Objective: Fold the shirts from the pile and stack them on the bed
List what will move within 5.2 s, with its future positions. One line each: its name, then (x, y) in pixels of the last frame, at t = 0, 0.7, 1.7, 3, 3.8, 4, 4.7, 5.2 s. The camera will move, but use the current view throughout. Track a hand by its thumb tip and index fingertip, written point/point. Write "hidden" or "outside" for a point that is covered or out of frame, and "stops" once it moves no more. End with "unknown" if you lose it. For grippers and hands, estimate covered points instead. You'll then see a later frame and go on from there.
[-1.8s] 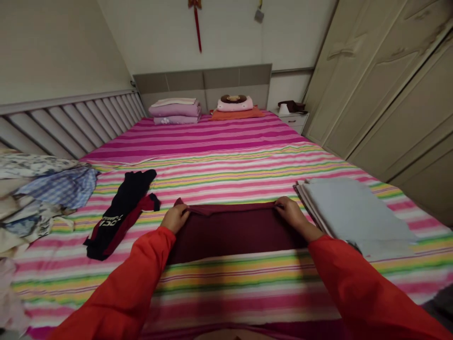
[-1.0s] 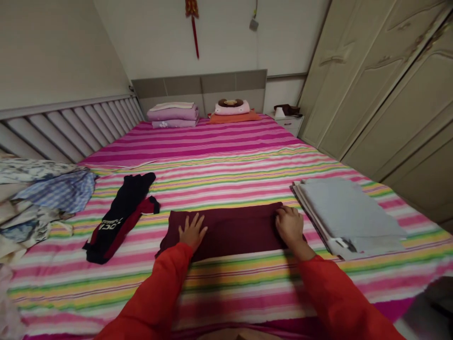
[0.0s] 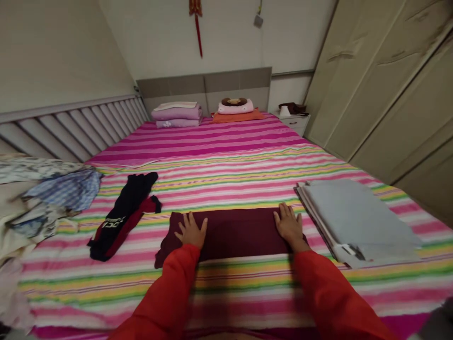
left hand: (206, 219)/(194, 210) (180, 217)/(173, 209) (197, 226)/(194, 214) stops
right hand: (274, 212)/(278, 203) (276, 212)/(278, 203) (270, 207)/(268, 206) (272, 211)/(271, 204) (296, 206)/(293, 220) (313, 225)/(304, 238) (302, 229)/(305, 236) (288, 212)/(295, 221)

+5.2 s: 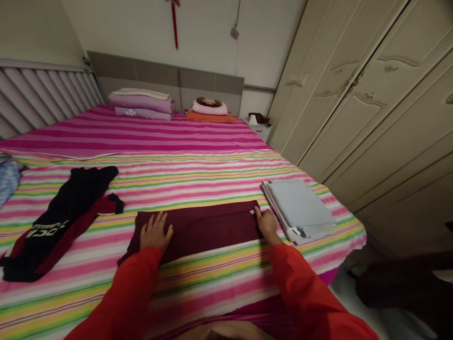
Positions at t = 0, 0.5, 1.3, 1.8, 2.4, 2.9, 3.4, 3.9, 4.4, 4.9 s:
maroon shirt: (200, 229) (203, 229) (185, 233) (185, 232) (187, 230) (185, 230) (186, 231) (182, 234) (188, 232) (182, 231)
left hand: (169, 225)/(165, 213) (170, 226)/(167, 214) (170, 226)/(167, 214) (171, 226)/(167, 214) (180, 227)/(181, 228) (191, 238)/(187, 245) (189, 219)/(188, 222) (226, 218)/(226, 210) (194, 210)/(192, 201) (209, 219)/(210, 209)
right hand: (255, 207)/(260, 214) (253, 205)/(254, 211) (193, 213)/(195, 214) (187, 228)/(192, 212) (219, 226)/(217, 215) (219, 225)/(217, 215) (218, 225)/(217, 216) (219, 229)/(217, 217) (220, 226)/(216, 216) (206, 222)/(203, 212)

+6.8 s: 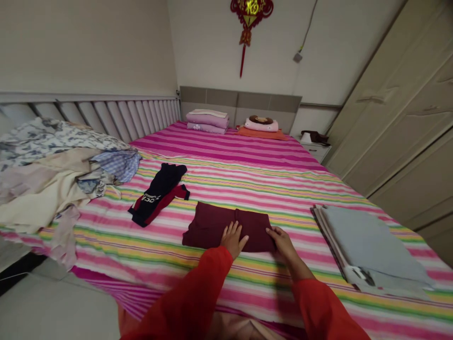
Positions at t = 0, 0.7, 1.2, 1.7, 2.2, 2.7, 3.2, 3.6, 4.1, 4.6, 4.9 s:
maroon shirt: (227, 225) (213, 225) (213, 222) (208, 225) (210, 226) (214, 228) (211, 226) stops
left hand: (247, 237)/(243, 226) (194, 210)/(213, 215) (208, 210)/(209, 210) (202, 207)/(201, 207) (200, 217)/(203, 208) (210, 213)/(210, 205) (200, 220)/(200, 211) (189, 228)/(191, 220) (221, 247)/(224, 235) (214, 250)/(220, 242) (202, 238)/(201, 227)
right hand: (265, 228)/(267, 230) (199, 217)/(200, 209) (214, 234)/(211, 227) (210, 230)/(212, 216) (215, 220)/(215, 211) (220, 215)/(223, 208) (210, 239)/(208, 224) (209, 261)/(205, 248) (217, 222)/(213, 214) (220, 208)/(219, 202) (195, 226)/(190, 219)

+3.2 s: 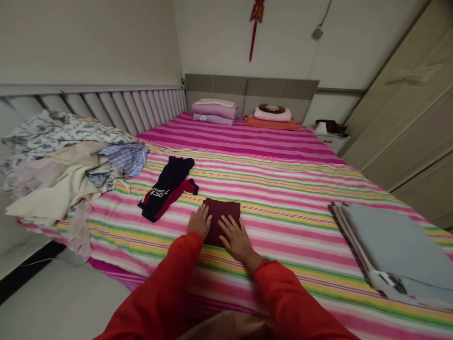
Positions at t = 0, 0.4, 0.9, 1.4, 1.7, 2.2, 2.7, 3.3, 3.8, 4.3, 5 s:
left hand: (209, 216)/(209, 206) (198, 223)/(199, 215) (231, 243)/(234, 231) (224, 247)/(231, 238) (211, 234)/(210, 222) (212, 237)/(211, 222) (212, 234)/(211, 220) (207, 228)/(209, 217) (237, 220)/(243, 215) (229, 207)/(232, 200) (187, 213)/(191, 208)
right hand: (220, 236)/(218, 220) (220, 259)/(216, 244) (227, 217)/(222, 210) (230, 203)/(228, 197) (205, 222)/(199, 215) (205, 207)/(203, 200) (233, 204)/(235, 198) (228, 228)/(229, 215) (229, 233)/(234, 218) (228, 234)/(232, 221) (231, 212)/(229, 212)

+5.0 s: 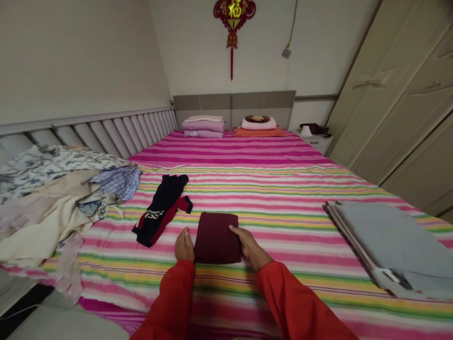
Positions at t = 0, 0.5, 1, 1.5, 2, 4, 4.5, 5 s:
maroon shirt: (218, 238) (243, 243) (374, 248) (387, 234) (389, 234) (402, 241) stops
navy T-shirt with red sleeves: (163, 207) (163, 207) (163, 207) (163, 207) (163, 207) hidden (207, 227) (204, 227)
left hand: (184, 233)/(188, 227) (190, 233)/(190, 229) (233, 237)/(228, 228) stops
right hand: (229, 226)/(227, 227) (247, 235)/(248, 229) (372, 233)/(367, 225) (400, 231)/(400, 225) (405, 222)/(405, 221) (283, 247)/(281, 239) stops

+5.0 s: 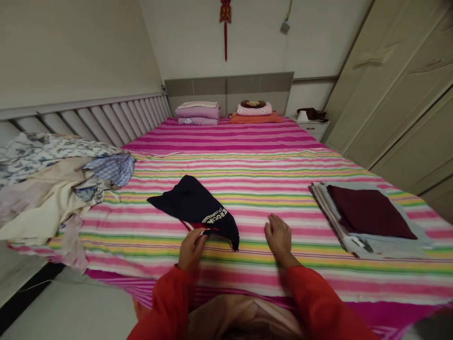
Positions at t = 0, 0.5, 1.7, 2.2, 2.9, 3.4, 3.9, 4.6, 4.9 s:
navy T-shirt with red sleeves: (195, 207) (197, 215) (214, 229) (225, 235) (229, 219) (237, 126) (232, 197) (226, 202) (224, 203)
left hand: (205, 235)/(208, 231) (223, 256)/(228, 252) (257, 273)/(253, 264) (195, 234)/(204, 229) (183, 206)/(183, 204) (172, 100)/(178, 97) (192, 215)/(191, 215) (178, 222)/(177, 224) (180, 219)/(178, 226)
right hand: (268, 223)/(267, 216) (233, 261)/(238, 234) (249, 271)/(246, 271) (285, 262)/(281, 254) (289, 203)/(295, 200) (320, 119)/(314, 111) (280, 227)/(284, 227) (267, 250)/(268, 266) (283, 204)/(286, 211)

